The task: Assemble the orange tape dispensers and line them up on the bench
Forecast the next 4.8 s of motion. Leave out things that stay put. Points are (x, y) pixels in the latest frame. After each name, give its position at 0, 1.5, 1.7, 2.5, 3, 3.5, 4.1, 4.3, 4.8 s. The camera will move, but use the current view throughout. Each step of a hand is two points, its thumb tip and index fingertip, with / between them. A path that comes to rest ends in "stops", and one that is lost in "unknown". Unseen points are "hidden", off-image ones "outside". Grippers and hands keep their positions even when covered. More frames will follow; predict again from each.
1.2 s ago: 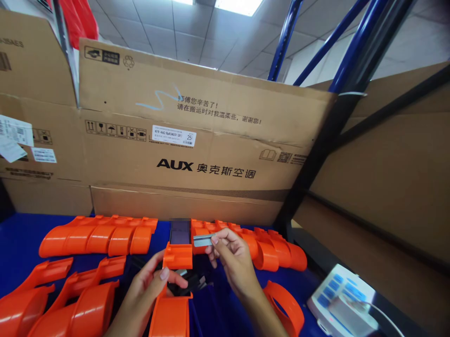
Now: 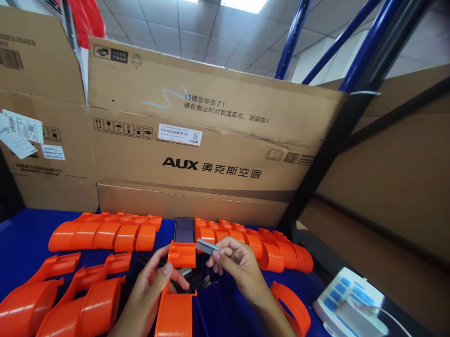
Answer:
orange tape dispenser body: (176, 300) (179, 300) (178, 301) (170, 299) (172, 300) (178, 302) (184, 309) (184, 312) (179, 311)
serrated metal blade: (207, 247) (196, 244) (190, 245) (181, 241) (185, 244) (186, 245) (189, 251) stops
black plastic insert: hidden hidden hidden hidden (200, 275) (210, 240) (191, 258) (188, 261) (186, 259)
left hand: (174, 256)/(176, 242) (174, 260)/(171, 245) (175, 261)/(174, 248) (170, 260)/(166, 239) (174, 264)/(172, 242) (177, 266)/(172, 242) (185, 281)/(180, 249) (186, 283)/(181, 252) (179, 271)/(178, 248)
right hand: (213, 250)/(217, 252) (209, 251)/(205, 243) (205, 256)/(199, 251) (204, 286)/(191, 273) (204, 280)/(195, 275) (219, 247)/(218, 247) (195, 277)/(196, 258) (194, 279)/(192, 258) (212, 257)/(213, 264)

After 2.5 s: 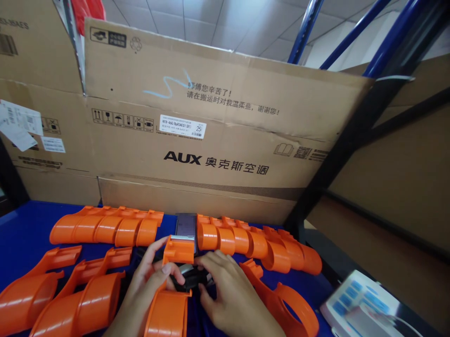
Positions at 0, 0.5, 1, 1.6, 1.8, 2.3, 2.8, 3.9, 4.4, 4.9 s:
orange tape dispenser body: (169, 296) (172, 298) (178, 300) (184, 308) (183, 311) (179, 309) (177, 309) (180, 298) stops
serrated metal blade: (182, 238) (186, 241) (187, 242) (190, 248) (188, 251) (187, 248) (187, 247) (187, 240) stops
black plastic insert: hidden (201, 274) (213, 238) (192, 257) (189, 260) (187, 256) (186, 254) (187, 248) stops
left hand: (170, 258)/(167, 235) (174, 261)/(173, 238) (177, 264)/(173, 238) (185, 280)/(181, 246) (187, 281)/(182, 249) (180, 269)/(179, 245) (181, 269)/(176, 242) (185, 254)/(180, 234) stops
right hand: (205, 285)/(192, 271) (205, 278)/(196, 273) (222, 246)/(221, 246) (196, 277)/(197, 257) (194, 279)/(193, 257) (214, 255)/(215, 261) (210, 263)/(212, 269) (210, 263)/(210, 274) (207, 266)/(205, 273) (204, 264)/(198, 269)

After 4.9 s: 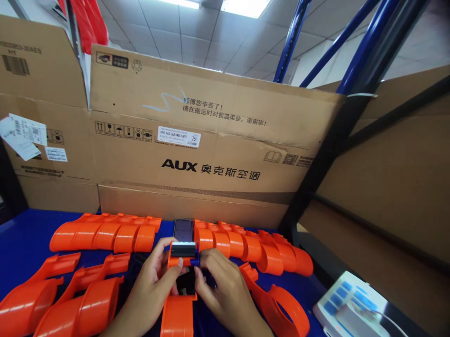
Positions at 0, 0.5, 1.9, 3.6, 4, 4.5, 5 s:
orange tape dispenser body: (178, 301) (176, 301) (160, 298) (169, 296) (168, 294) (175, 295) (182, 297)
small blue side cap: (198, 253) (200, 253) (161, 238) (161, 243) (156, 241) (160, 250) (164, 261)
large blue plastic cover: hidden hidden hidden (191, 265) (190, 263) (187, 263) (202, 275)
left hand: (183, 258)/(178, 238) (187, 257)/(185, 236) (160, 239)/(177, 231) (162, 245)/(170, 230) (159, 241)/(172, 228) unknown
right hand: (199, 266)/(194, 271) (209, 258)/(206, 260) (199, 275)/(207, 284) (202, 260)/(205, 267) (204, 257)/(199, 247) (192, 271)/(189, 253) (196, 284)/(197, 259)

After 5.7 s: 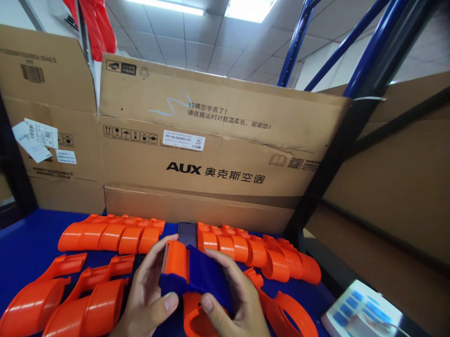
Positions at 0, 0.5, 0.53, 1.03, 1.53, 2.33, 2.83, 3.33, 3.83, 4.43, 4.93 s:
orange tape dispenser body: (195, 301) (188, 254) (188, 254) (207, 269) (185, 256) (168, 243) (166, 237) stops
orange tape dispenser body: (150, 237) (150, 237) (150, 237) (150, 237) (150, 237) (151, 237) (151, 237) (177, 237) (207, 307) (157, 275) (155, 275)
small blue side cap: (173, 283) (191, 268) (192, 267) (207, 255) hidden hidden hidden hidden hidden hidden hidden
large blue plastic cover: (209, 277) (199, 282) (199, 282) (228, 268) (199, 231) hidden hidden hidden hidden hidden hidden
left hand: (174, 287)/(166, 239) (181, 268)/(174, 243) (181, 269)/(174, 245) (190, 303)/(184, 238) (173, 266)/(188, 231) (161, 253)/(179, 221) (146, 249)/(163, 224) (173, 257)/(199, 218) (205, 282)/(205, 240) (162, 241)/(164, 249) (163, 240)/(162, 244)
right hand: (203, 293)/(210, 252) (195, 299)/(206, 259) (195, 300)/(205, 259) (221, 276)/(228, 241) unknown

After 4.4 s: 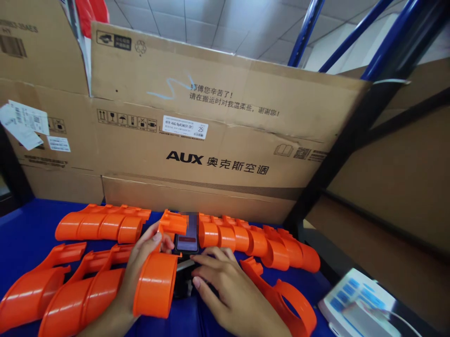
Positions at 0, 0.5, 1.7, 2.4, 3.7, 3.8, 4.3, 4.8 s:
orange tape dispenser body: (159, 269) (157, 269) (176, 284) (176, 296) (180, 301) (182, 303) (188, 293) (187, 297)
serrated metal blade: (185, 266) (180, 267) (189, 254) (218, 244) (208, 245) (206, 246) (206, 235) (194, 237)
left hand: (163, 231)/(166, 239) (164, 231)/(163, 235) (174, 240)/(181, 241) (186, 251)/(180, 232) (186, 245)/(187, 233) (188, 248)/(187, 233) (183, 247)/(181, 226) (183, 244)/(185, 228)
right hand: (198, 274)/(191, 284) (190, 276)/(186, 288) (204, 260)/(194, 250) (225, 242)/(225, 232) (219, 248)/(217, 246) (216, 248)/(215, 246) (218, 247)/(214, 235) (211, 254)/(202, 238)

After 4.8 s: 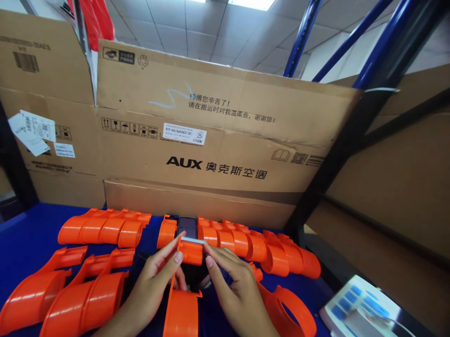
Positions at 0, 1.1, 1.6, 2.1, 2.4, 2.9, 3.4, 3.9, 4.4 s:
orange tape dispenser body: (183, 297) (167, 289) (183, 297) (183, 301) (183, 301) (179, 299) stops
serrated metal blade: (193, 241) (183, 234) (187, 242) (193, 244) (190, 245) stops
black plastic insert: hidden hidden (203, 248) (192, 252) (189, 252) stops
left hand: (182, 247)/(184, 232) (172, 240)/(174, 233) (186, 250)/(183, 233) (193, 265)/(188, 238) (192, 265)/(188, 240) (189, 258)/(185, 240) stops
right hand: (208, 257)/(200, 242) (204, 271)/(198, 266) (216, 254)/(215, 246) (207, 260)/(201, 255) (203, 263)/(197, 258) (225, 255)/(219, 252) (213, 267)/(206, 260) (213, 271)/(203, 264) (218, 263)/(214, 262)

